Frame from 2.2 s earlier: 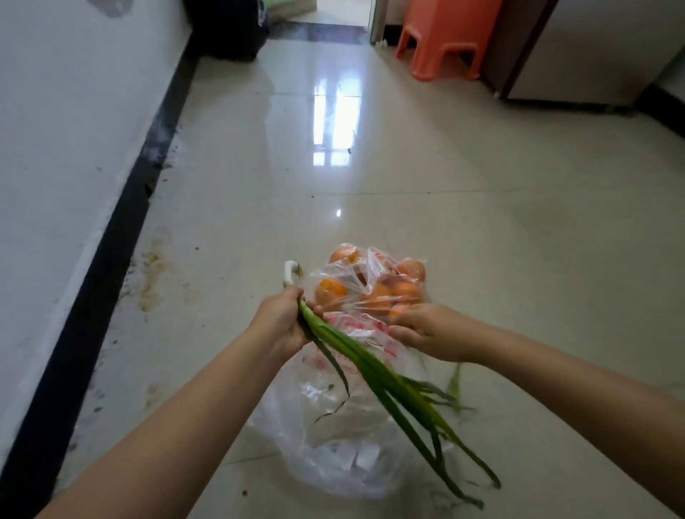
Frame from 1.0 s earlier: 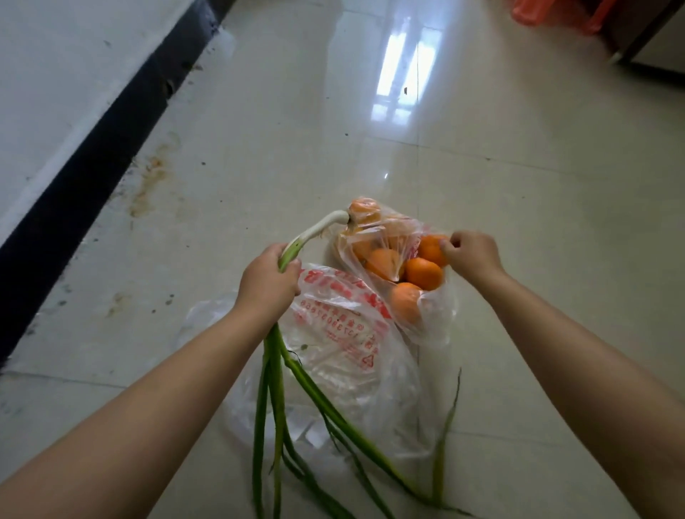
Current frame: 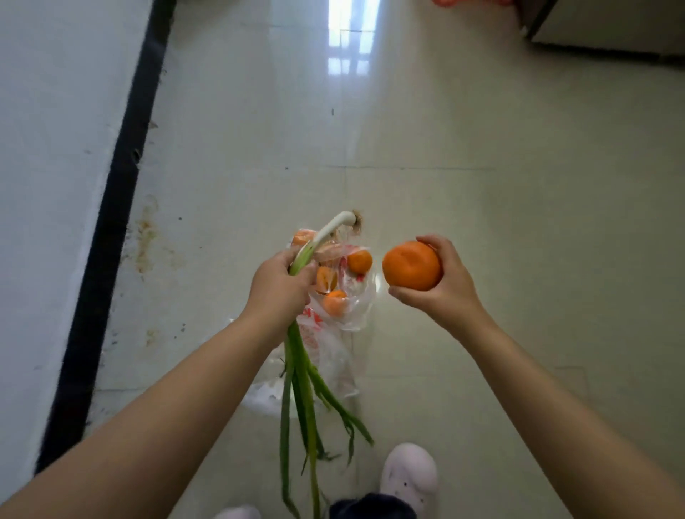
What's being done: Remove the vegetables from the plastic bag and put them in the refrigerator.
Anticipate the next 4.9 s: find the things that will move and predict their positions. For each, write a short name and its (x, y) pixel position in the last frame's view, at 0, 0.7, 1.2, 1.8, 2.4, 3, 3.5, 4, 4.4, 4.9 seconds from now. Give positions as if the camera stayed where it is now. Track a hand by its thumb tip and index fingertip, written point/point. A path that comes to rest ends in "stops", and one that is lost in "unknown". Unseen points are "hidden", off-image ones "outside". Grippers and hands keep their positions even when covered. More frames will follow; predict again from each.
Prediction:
orange: (412, 266) hidden hidden hidden hidden hidden hidden hidden outside hidden

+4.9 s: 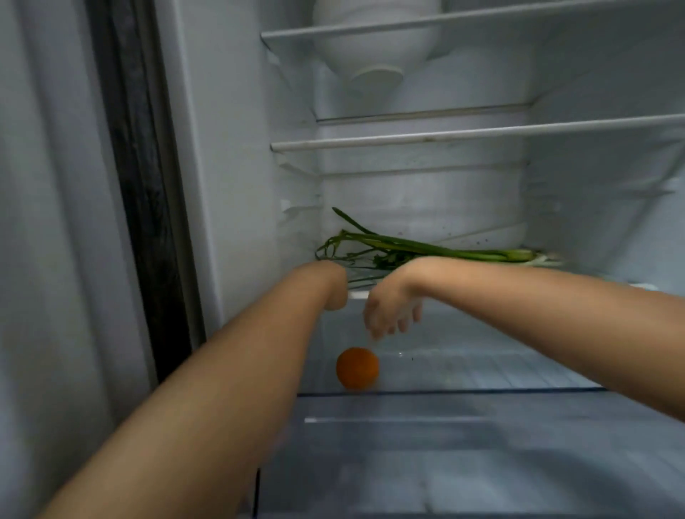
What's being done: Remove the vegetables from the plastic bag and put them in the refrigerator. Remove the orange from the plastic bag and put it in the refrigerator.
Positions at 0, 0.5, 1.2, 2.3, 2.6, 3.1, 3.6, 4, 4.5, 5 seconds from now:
left hand: (332, 292)/(329, 288) (434, 434)/(402, 394) unknown
right hand: (367, 337)/(368, 323) (543, 417)/(531, 373) unknown

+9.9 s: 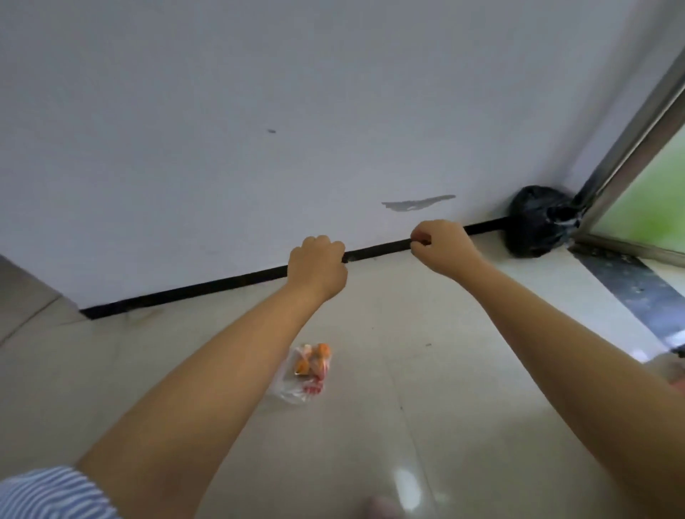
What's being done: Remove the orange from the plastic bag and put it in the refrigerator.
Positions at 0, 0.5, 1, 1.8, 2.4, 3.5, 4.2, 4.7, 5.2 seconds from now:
orange: (303, 367) (303, 367) (303, 367) (303, 367) (298, 375) (522, 462) hidden hidden hidden
orange: (318, 366) (318, 366) (318, 366) (315, 368) (314, 382) outside hidden hidden hidden
left hand: (336, 257)/(336, 252) (265, 279)/(271, 279) (289, 356)/(299, 344) (298, 361)/(300, 355) (295, 384)/(308, 368) (498, 495)/(618, 452) unknown
right hand: (416, 240)/(413, 234) (291, 303)/(295, 304) (298, 369)/(300, 369) (307, 374)/(319, 356) (305, 387)/(317, 369) outside unknown

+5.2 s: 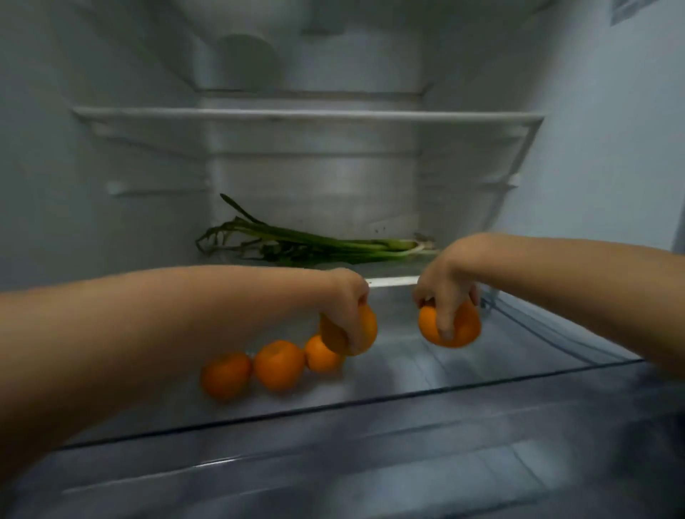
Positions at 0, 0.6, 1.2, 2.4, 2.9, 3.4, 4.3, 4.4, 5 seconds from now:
orange: (349, 327) (375, 353) stops
orange: (449, 321) (414, 352) stops
left hand: (365, 342)/(363, 302) (384, 361)/(375, 347) (349, 352)/(349, 337) unknown
right hand: (438, 335)/(422, 308) (412, 366)/(397, 343) (407, 343)/(398, 321) unknown

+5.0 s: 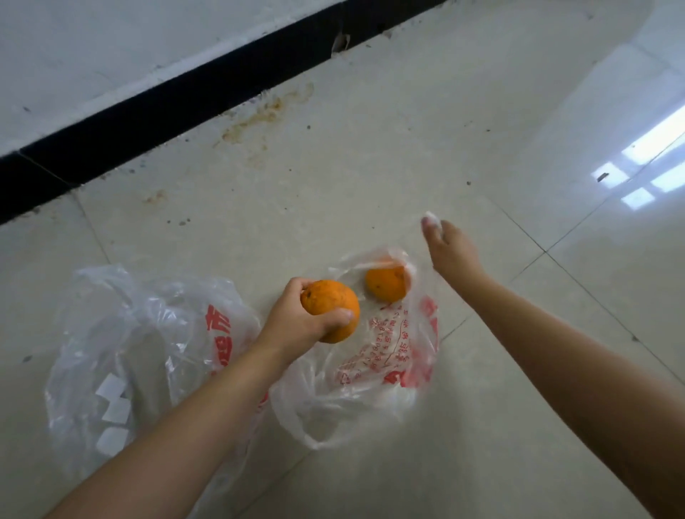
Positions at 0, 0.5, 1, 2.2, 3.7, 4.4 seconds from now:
left hand: (360, 320)/(328, 282) (340, 332)/(316, 284) (337, 333)/(321, 279) unknown
right hand: (422, 216)/(423, 243) (385, 275)/(393, 281) (401, 291)/(375, 268) unknown

